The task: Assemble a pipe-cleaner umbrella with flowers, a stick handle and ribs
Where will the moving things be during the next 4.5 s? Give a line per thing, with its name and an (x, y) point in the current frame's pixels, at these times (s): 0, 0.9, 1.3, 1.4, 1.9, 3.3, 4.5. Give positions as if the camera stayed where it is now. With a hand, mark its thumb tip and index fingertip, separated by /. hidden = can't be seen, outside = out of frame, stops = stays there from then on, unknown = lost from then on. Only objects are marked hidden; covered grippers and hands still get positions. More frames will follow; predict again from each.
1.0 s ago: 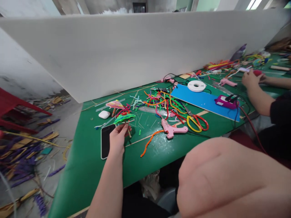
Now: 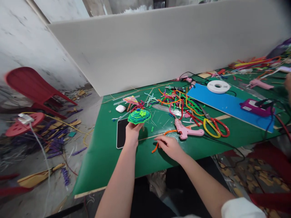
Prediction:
right hand: (159, 141)/(154, 140) (151, 120)/(148, 120) (152, 121)/(147, 119) (154, 120)/(149, 119) (160, 119)/(157, 116) (180, 116)/(177, 115) (172, 98)/(169, 98)

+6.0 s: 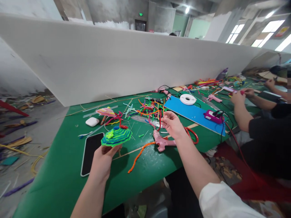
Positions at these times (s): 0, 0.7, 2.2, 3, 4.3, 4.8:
green and blue pipe-cleaner umbrella: (116, 136) (120, 137) (130, 143) (128, 142) (127, 125) (128, 129)
left hand: (121, 143)/(117, 141) (125, 144)/(120, 141) (133, 151)/(129, 149) (133, 150)/(130, 144) (131, 131)/(130, 130) (128, 135)/(128, 134)
right hand: (163, 118)/(166, 112) (176, 114)/(174, 115) (171, 121)/(169, 121) (167, 120)/(169, 118) (171, 113)/(166, 112) unknown

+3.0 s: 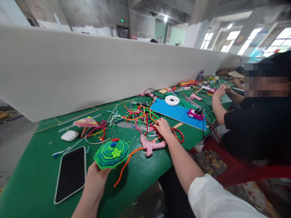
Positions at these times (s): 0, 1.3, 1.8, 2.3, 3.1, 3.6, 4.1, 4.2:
green and blue pipe-cleaner umbrella: (112, 153) (110, 135) (110, 139) (96, 142) (80, 143) (67, 145) (96, 142) (99, 141)
long curved white pipe cleaner: (91, 142) (91, 142) (91, 142) hidden hidden (97, 129) (121, 127) (113, 133)
left hand: (118, 162)/(114, 155) (114, 141)/(114, 139) (113, 145)/(112, 144) (101, 148)/(100, 148) (90, 147)/(89, 145) (79, 149)/(79, 147) (102, 148)/(102, 147) (102, 149)/(102, 148)
right hand: (154, 123)/(155, 121) (154, 117)/(150, 116) unknown

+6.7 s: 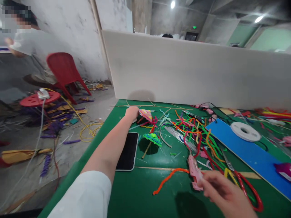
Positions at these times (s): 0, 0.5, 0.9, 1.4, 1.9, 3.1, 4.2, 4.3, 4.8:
pink hot glue gun: (195, 171) (195, 171) (195, 171) (195, 171) (195, 171) (198, 175) (249, 179) (253, 179) (266, 175)
short white pipe cleaner: (199, 174) (164, 178) (169, 183) stops
strip of whitish tape: hidden hidden (183, 153) (185, 170) (183, 165) (131, 135) stops
long red pipe cleaner: (198, 147) (198, 147) (198, 147) (198, 147) (198, 147) (198, 147) (212, 157) (214, 158) (229, 159)
left hand: (140, 114)/(138, 111) (133, 107)/(129, 108) (181, 166)/(177, 167) (187, 177)/(182, 177) (181, 171)/(181, 154) (130, 133)/(132, 129) (219, 162)/(215, 161) (219, 159)/(214, 160) (232, 163)/(227, 165)
right hand: (200, 182)/(200, 185) (169, 182)/(168, 184) (191, 167)/(187, 147) (191, 162)/(186, 159) (191, 158)/(189, 154) (211, 190)/(203, 174) (260, 192)/(243, 182) (264, 192)/(247, 182) (276, 190)/(259, 179)

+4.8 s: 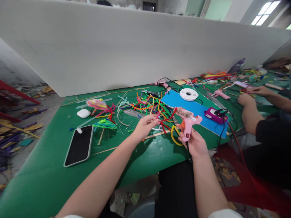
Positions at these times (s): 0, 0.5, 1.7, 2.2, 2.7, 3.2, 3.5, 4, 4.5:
pink hot glue gun: (187, 121) (211, 122) (201, 131) (201, 134) stops
long red pipe cleaner: (167, 119) (165, 119) (135, 131) (136, 125) stops
left hand: (161, 120)/(161, 124) (161, 121)/(160, 125) (144, 118)/(145, 118) (145, 148)/(149, 145) (147, 148)/(144, 150) (134, 142)/(131, 146) (137, 111)/(134, 114) (167, 134)/(163, 133) (173, 130)/(170, 132)
right hand: (190, 128)/(183, 125) (213, 130)/(204, 126) (186, 130)/(182, 129) (176, 149)/(172, 148) (173, 149)/(170, 149) stops

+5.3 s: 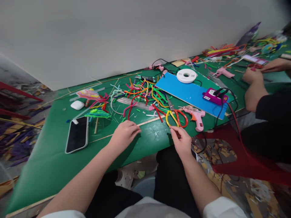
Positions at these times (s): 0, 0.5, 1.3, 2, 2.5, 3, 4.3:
left hand: (141, 131)/(141, 132) (131, 137)/(134, 135) (115, 130)/(120, 125) (101, 139)/(106, 133) (114, 142)/(117, 134) (115, 138)/(117, 135) (108, 123)/(112, 124)
right hand: (173, 130)/(169, 128) (161, 135)/(159, 129) (141, 115)/(121, 115) (119, 124)/(106, 120) (110, 136)/(104, 126) (112, 136)/(109, 127) (147, 116)/(146, 115)

